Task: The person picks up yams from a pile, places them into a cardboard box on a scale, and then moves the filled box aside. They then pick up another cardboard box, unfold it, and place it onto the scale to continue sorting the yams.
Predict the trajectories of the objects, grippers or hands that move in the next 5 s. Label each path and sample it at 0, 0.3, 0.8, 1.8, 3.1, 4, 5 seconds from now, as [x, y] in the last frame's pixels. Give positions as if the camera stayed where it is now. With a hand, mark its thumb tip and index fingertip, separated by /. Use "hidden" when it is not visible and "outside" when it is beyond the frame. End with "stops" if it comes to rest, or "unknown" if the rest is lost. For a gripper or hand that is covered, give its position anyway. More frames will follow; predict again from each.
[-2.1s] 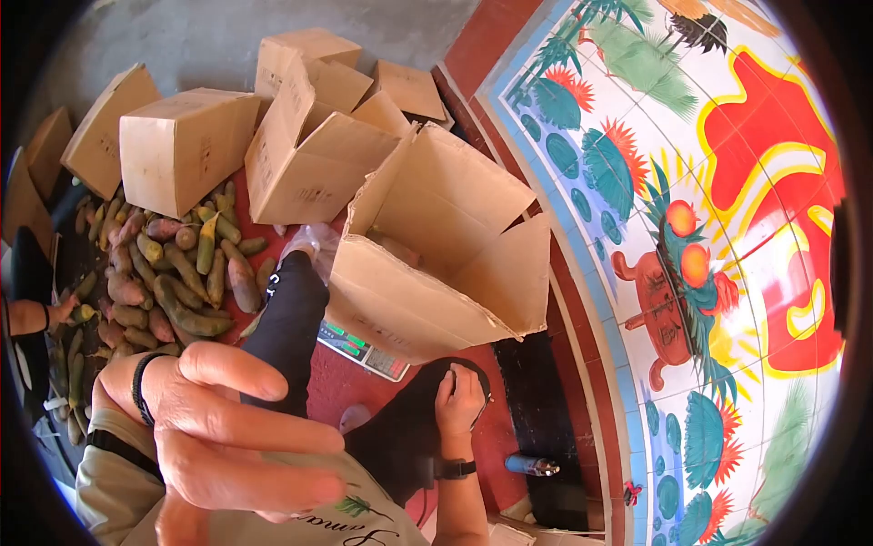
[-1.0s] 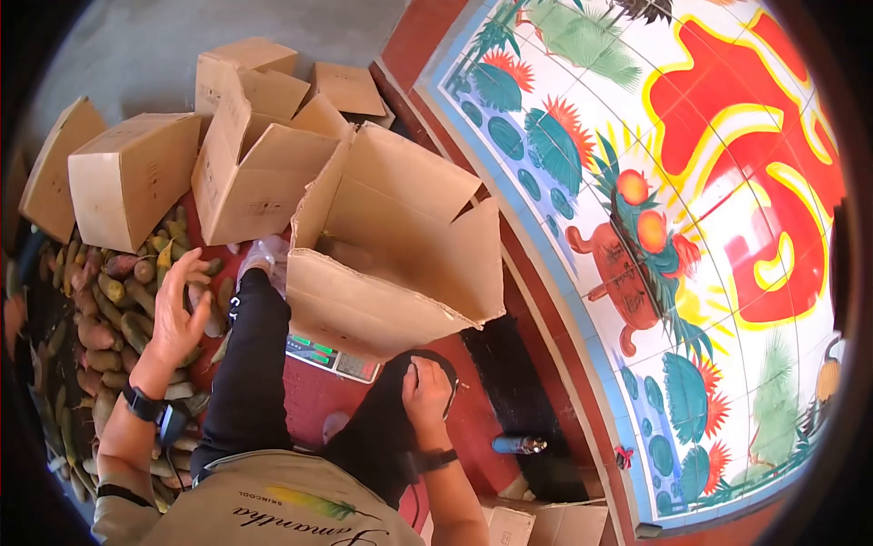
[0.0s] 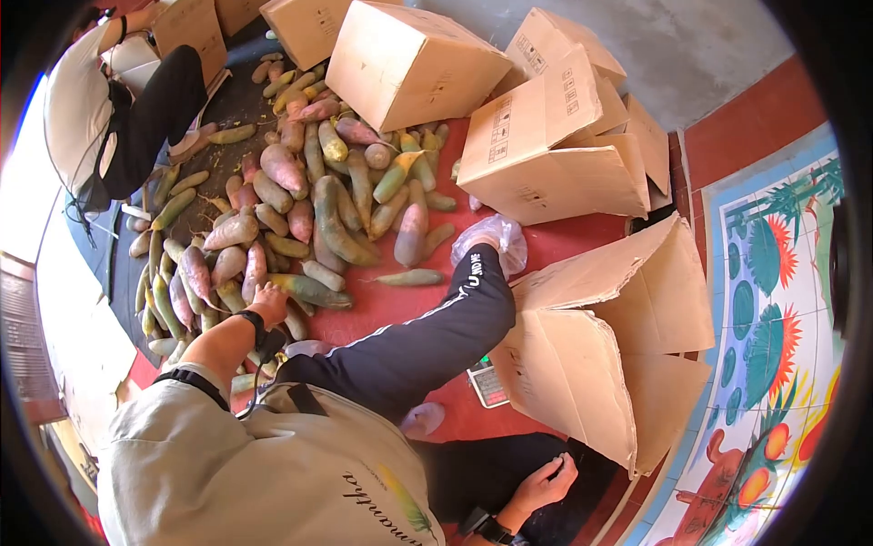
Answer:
gray-green yam: [323, 276] [323, 276] [319, 273] [417, 278] hidden hidden hidden
dark green yam: [319, 293] [319, 293] [319, 293] [319, 293] [319, 293] [338, 301] hidden
left hand: [283, 312]/[287, 294] [303, 303]/[310, 283] [324, 306]/[345, 283] [393, 271]/[400, 253] [344, 281]/[347, 279] [331, 304]/[331, 301] [489, 362]/[518, 332]
right hand: [560, 461]/[566, 455] [560, 457]/[566, 451] [558, 458]/[563, 452] [548, 447]/[559, 438] [638, 448]/[650, 441] [574, 470]/[591, 465] [571, 464]/[589, 463]

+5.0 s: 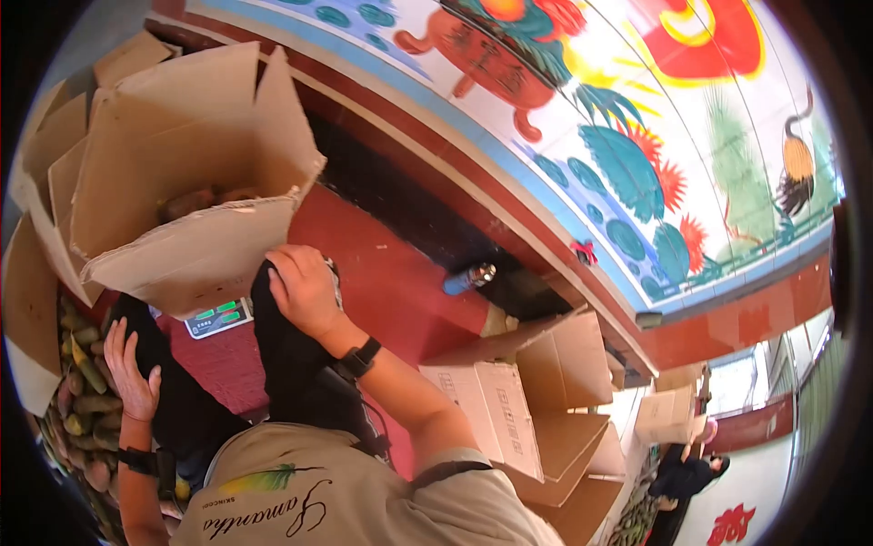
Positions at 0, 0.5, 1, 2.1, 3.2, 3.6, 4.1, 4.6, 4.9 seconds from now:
large cardboard box with torn edges: [195, 191] [195, 191] [195, 191] [195, 191] [195, 191] [195, 191] [195, 191] [189, 169] [187, 171]
open cardboard box of yams: [525, 392] [525, 392] [528, 395] [524, 396] [537, 381] [546, 382] [600, 375] stops
left hand: [153, 362]/[129, 329] [158, 352]/[141, 323] [163, 340]/[148, 309] [160, 340]/[148, 309] [150, 342]/[140, 312] [147, 341]/[138, 310] [106, 318]/[88, 290] [63, 231]/[70, 221] [82, 206]/[78, 187]
right hand: [277, 273]/[274, 254] [421, 325]/[423, 319] [428, 399]/[433, 400] [440, 442]/[446, 437] [477, 408]/[476, 408] [496, 425]/[496, 427] [426, 309]/[425, 313] [326, 120]/[313, 131] [289, 123]/[288, 124]

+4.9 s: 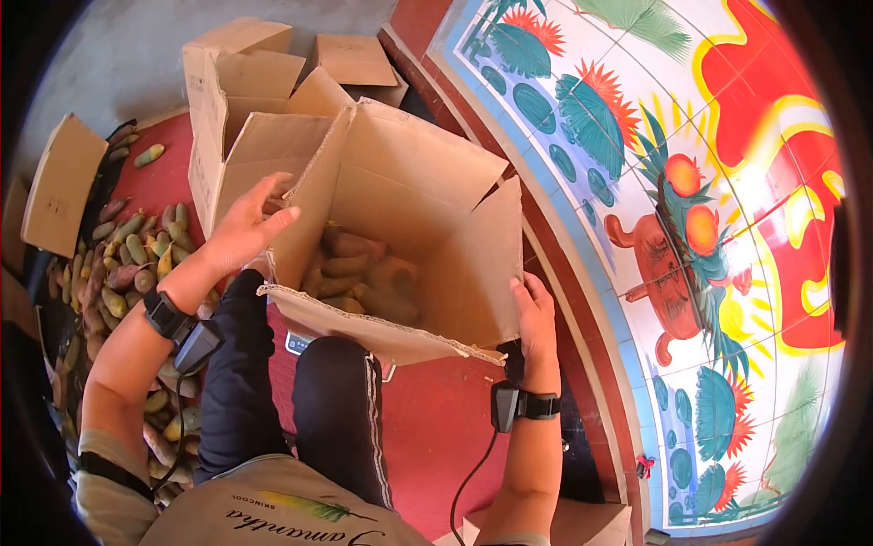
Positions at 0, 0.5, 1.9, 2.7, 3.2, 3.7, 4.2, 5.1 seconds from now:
large cardboard box with torn edges: [393, 239] [396, 240] [399, 250] [508, 381] [523, 471] [521, 479] [530, 484] [519, 466]
left hand: [288, 206]/[289, 179] [286, 211]/[296, 188] [285, 198]/[283, 204] [441, 296]/[419, 291] [471, 437]/[459, 431] [386, 333]/[387, 327] [286, 309]/[291, 303] [291, 313]/[291, 314]
right hand: [516, 280]/[510, 273] [518, 285]/[516, 276] [504, 283]/[503, 290] [551, 468]/[541, 466] [549, 528]/[549, 536] [567, 522]/[576, 524] [439, 457]/[444, 449] [441, 473]/[441, 466]

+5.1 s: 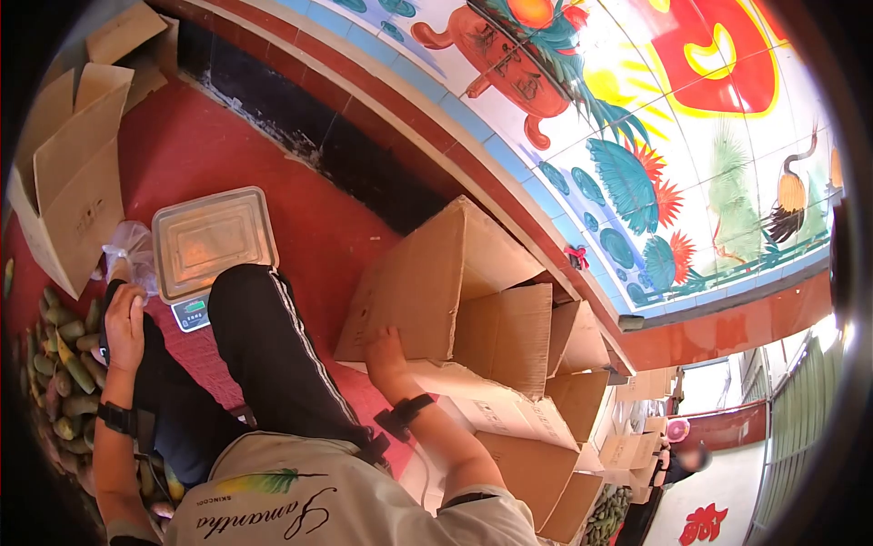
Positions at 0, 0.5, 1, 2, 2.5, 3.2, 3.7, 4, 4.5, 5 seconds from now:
empty cardboard box with printed symbols: [543, 485] [543, 485] [543, 485] [529, 483] [537, 494] [648, 447] [669, 348] [647, 315] [407, 91] [215, 89]
left hand: [135, 296]/[138, 297] [138, 294]/[139, 295] [133, 299]/[134, 298] [152, 290]/[146, 294] [152, 295]/[146, 298] [156, 297]/[151, 296] [154, 300]/[149, 300] [151, 305]/[145, 306] [149, 311]/[139, 311] [137, 314]/[114, 278]
right hand: [374, 354]/[371, 348] [389, 346]/[386, 344] [361, 344]/[361, 337] [559, 481]/[557, 486] [569, 483]/[564, 485] [666, 435]/[666, 434] [730, 390]/[733, 389] [770, 365]/[766, 362] [730, 44]/[721, 49] outside

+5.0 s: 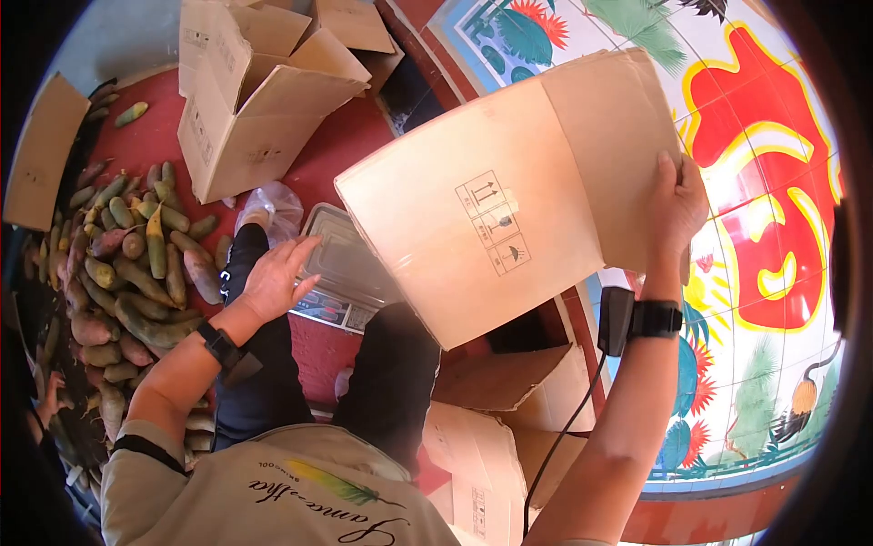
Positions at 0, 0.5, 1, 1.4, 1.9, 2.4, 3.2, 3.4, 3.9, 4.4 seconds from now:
open cardboard box of yams: [491, 519] [491, 519] [491, 519] [491, 519] [491, 519] [491, 519] [491, 519] [491, 519] [491, 519] [590, 491]
empty cardboard box with printed symbols: [511, 198] [481, 175] [448, 171] [434, 192] [416, 189] [417, 194] [414, 219] stops
left hand: [314, 279]/[315, 240] [319, 279]/[323, 233] [323, 281]/[333, 236] [328, 292]/[335, 254] [323, 296]/[325, 263] [308, 294]/[303, 276] [306, 294]/[299, 284] stops
right hand: [666, 157]/[669, 160] [605, 129]/[617, 130] [552, 133]/[567, 128] [498, 173]/[514, 164] [431, 235]/[443, 224] [426, 272]/[436, 249] [463, 449]/[466, 447] [455, 466]/[457, 464] [482, 489]/[480, 488] [478, 487]/[478, 484]

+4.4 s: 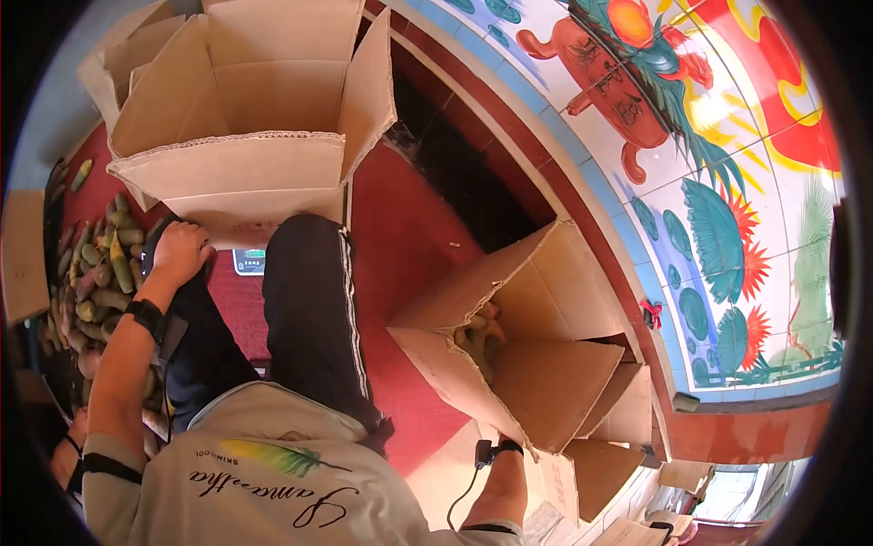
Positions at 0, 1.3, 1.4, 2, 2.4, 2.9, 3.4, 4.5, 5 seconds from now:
large cardboard box with torn edges: [507, 334] [507, 334] [507, 334] [507, 334] [507, 334] [507, 334] [512, 336] [522, 336] [540, 381]
open cardboard box of yams: [597, 444] [577, 481] [577, 482] [578, 486] [555, 499] stops
right hand: [500, 423]/[501, 418] [496, 444]/[500, 441] [501, 437]/[504, 434] [499, 451]/[503, 450] [478, 514]/[486, 510] [417, 396]/[422, 387] [384, 321]/[384, 313] [398, 310]/[405, 304] [445, 402]/[447, 399]

